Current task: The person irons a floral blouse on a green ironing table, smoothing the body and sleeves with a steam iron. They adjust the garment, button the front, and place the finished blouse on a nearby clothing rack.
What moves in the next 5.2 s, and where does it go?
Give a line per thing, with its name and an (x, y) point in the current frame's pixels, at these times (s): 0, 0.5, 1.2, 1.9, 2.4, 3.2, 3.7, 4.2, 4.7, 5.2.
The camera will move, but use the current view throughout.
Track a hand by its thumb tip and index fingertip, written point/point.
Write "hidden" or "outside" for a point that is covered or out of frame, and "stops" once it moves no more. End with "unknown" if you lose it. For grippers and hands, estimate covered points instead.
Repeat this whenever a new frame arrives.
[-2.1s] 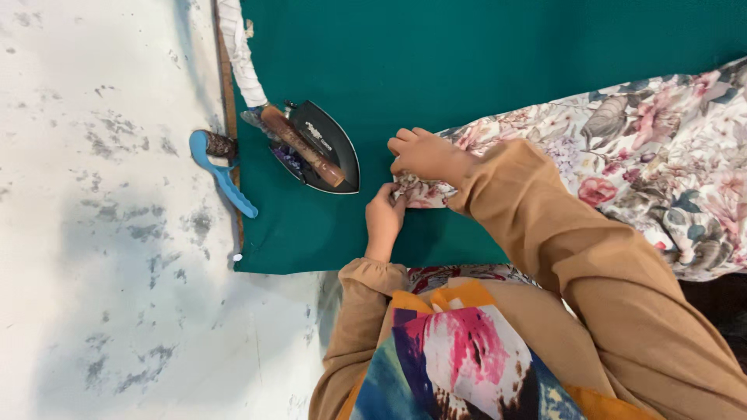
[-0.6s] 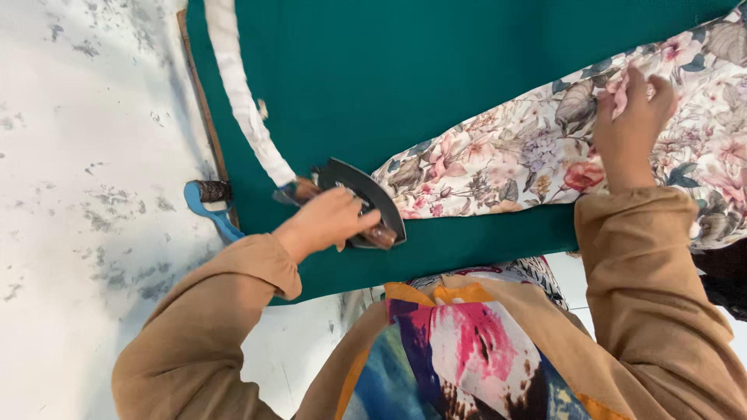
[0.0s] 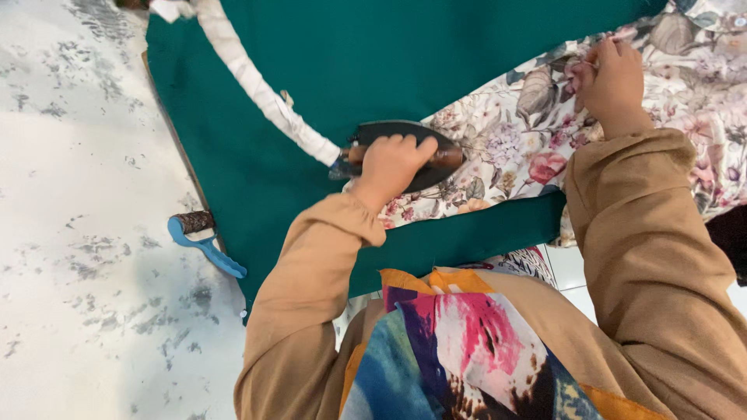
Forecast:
black steam iron with wooden handle: (403, 156) (365, 221) (490, 161) (487, 74) (209, 138) stops
floral blouse: (560, 123) (609, 130) (605, 118) (603, 132) (560, 125) outside outside outside outside outside
left hand: (419, 153)/(425, 147) (388, 240)/(374, 219) (527, 157)/(523, 144) (537, 70)/(519, 26) (329, 155)/(327, 129) outside outside (340, 165)/(326, 137) (339, 173)/(335, 149) (258, 148)/(247, 156)
right hand: (585, 64)/(593, 62) (593, 218)/(576, 203) (609, 33)/(597, 15) outside outside unknown

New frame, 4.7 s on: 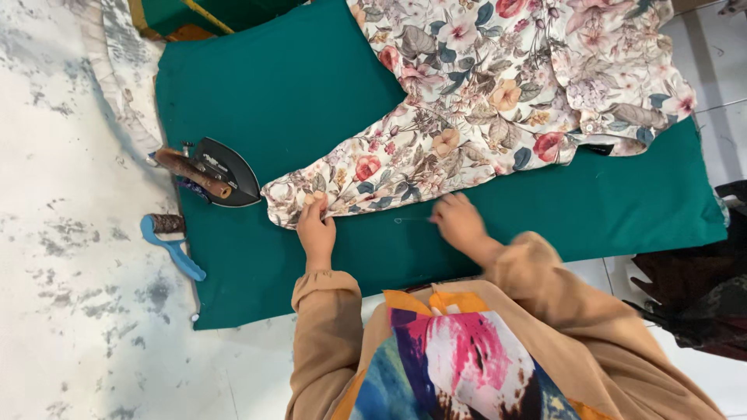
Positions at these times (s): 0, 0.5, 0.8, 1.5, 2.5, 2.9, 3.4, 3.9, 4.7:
black steam iron with wooden handle: (216, 174) (216, 174) (216, 174) (216, 174) (216, 174) (216, 174) (216, 174) (216, 174) (235, 172)
floral blouse: (519, 82) (484, 63) (472, 63) (478, 105) (475, 106) (434, 130) (423, 149) (442, 135) (454, 136)
left hand: (326, 215)/(325, 196) (265, 189)/(254, 194) (286, 203)/(276, 210) (313, 232)/(302, 229) (297, 221)/(290, 226) (301, 244)/(292, 244) (300, 247)/(294, 240) (296, 235)/(295, 242) (214, 179)/(216, 164)
right hand: (436, 219)/(441, 217) (598, 169)/(608, 160) (580, 159)/(587, 161) (413, 187)/(421, 181) (351, 180)/(346, 176) (311, 235)/(309, 223) (296, 228)/(297, 227) (300, 201)/(301, 198) (312, 212)/(298, 195)

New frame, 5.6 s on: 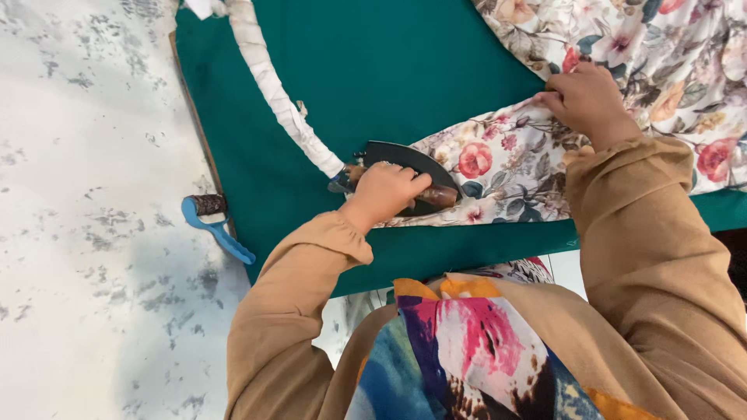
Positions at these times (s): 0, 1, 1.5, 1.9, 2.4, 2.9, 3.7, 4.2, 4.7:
black steam iron with wooden handle: (403, 182) (443, 142) (517, 113) (493, 221) (644, 216) (689, 192) (324, 198) (250, 156) (250, 156)
floral blouse: (642, 82) (662, 47) (683, 84) (651, 116) (659, 102) (655, 86) (650, 113) (664, 103) (691, 95)
left hand: (410, 193)/(414, 182) (457, 136)/(445, 123) (533, 125)/(526, 99) (491, 242)/(489, 221) (639, 229)/(646, 222) (686, 201)/(700, 191) (332, 204)/(303, 179) (290, 120)/(283, 95) (496, 67)/(476, 59)
right hand: (540, 96)/(556, 98) (563, 82)/(569, 77) (722, 176)/outside (701, 194)/(710, 192) (717, 204)/(727, 205) outside (729, 192)/(743, 198) (681, 233)/(683, 235) (694, 249)/(676, 231)

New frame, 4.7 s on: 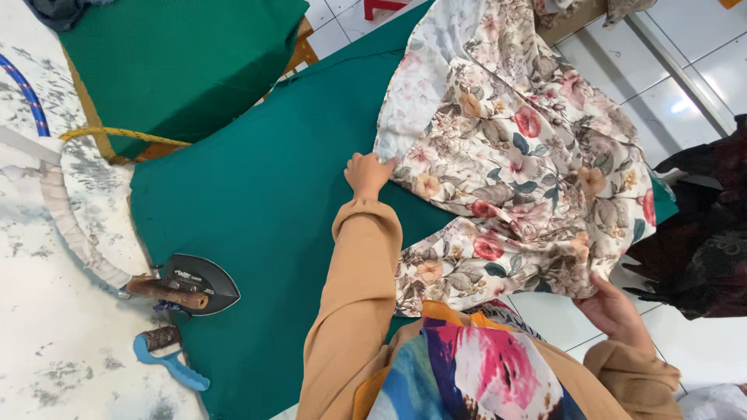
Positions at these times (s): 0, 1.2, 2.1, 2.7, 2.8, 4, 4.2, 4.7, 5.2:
floral blouse: (519, 157) (448, 207) (363, 75) (394, 158) (392, 157) (399, 163) (394, 165) (400, 170) (404, 174)
left hand: (391, 165)/(376, 162) (124, 398)/(107, 401) (271, 261)/(271, 264) (331, 335)/(331, 328) (330, 338)/(332, 331) (322, 227)/(297, 213) (323, 245)/(296, 235) (311, 263)/(285, 253) (304, 275)/(279, 264)
right hand: (595, 268)/(579, 256) outside unknown

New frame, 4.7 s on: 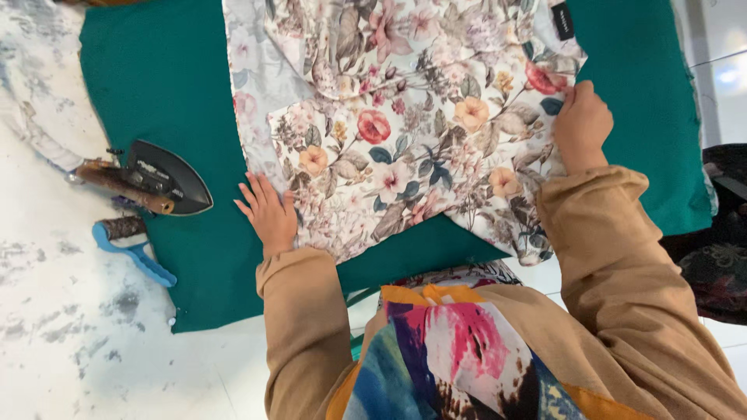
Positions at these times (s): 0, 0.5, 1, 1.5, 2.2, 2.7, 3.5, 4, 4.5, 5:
black steam iron with wooden handle: (160, 181) (160, 181) (160, 181) (160, 181) (160, 181) (160, 181) (222, 217) (321, 259) (398, 223) (267, 123)
floral blouse: (409, 105) (418, 107) (418, 103) (411, 103) (415, 121) (420, 125) (439, 133) (418, 145) (407, 131) (417, 141)
left hand: (288, 186)/(261, 169) (278, 198)/(252, 181) (271, 145)/(245, 128) (305, 131)/(282, 106) (299, 250)/(295, 251) (315, 258)/(311, 259) (244, 227)/(224, 201) (336, 268)/(331, 263) (422, 235)/(415, 216) (280, 134)/(252, 104)
right hand: (569, 84)/(575, 92) (569, 83)/(579, 91) (571, 75)/(578, 82) (574, 74)/(582, 81) (470, 206)/(467, 197) (498, 215)/(466, 205) (488, 193)/(477, 183) (491, 205)/(504, 211) (480, 224)/(484, 225) (438, 236)/(437, 221)

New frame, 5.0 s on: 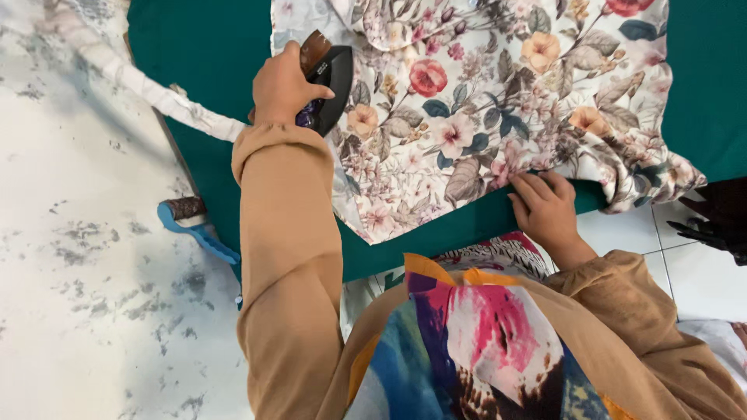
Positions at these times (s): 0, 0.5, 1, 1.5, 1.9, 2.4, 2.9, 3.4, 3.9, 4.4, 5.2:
black steam iron with wooden handle: (317, 86) (321, 169) (275, 59) (399, 150) (459, 54) (533, 69) (599, 38) (241, 192) (225, 168) stops
floral blouse: (479, 93) (474, 78) (480, 68) (463, 58) (467, 7) (464, 18) (462, 10) (460, 58) (471, 29) (506, 124) (515, 138)
left hand: (331, 97)/(301, 66) (329, 159)/(311, 150) (290, 63)/(255, 24) (429, 172)/(414, 141) (490, 60)/(474, 29) (562, 83)/(562, 50) (644, 61)/(630, 15) (252, 192)/(232, 181) (352, 194)/(342, 199) (381, 288)/(379, 294) (422, 258)/(412, 260)
right hand: (512, 196)/(511, 179) (489, 201)/(485, 190) (578, 187)/(578, 178) (644, 31)/(678, 23) (636, 53)/(648, 51) (615, 20)/outside outside (620, 61)/(641, 69) (663, 24)/(678, 34) (698, 181)/(711, 191) (672, 214)/(683, 217)

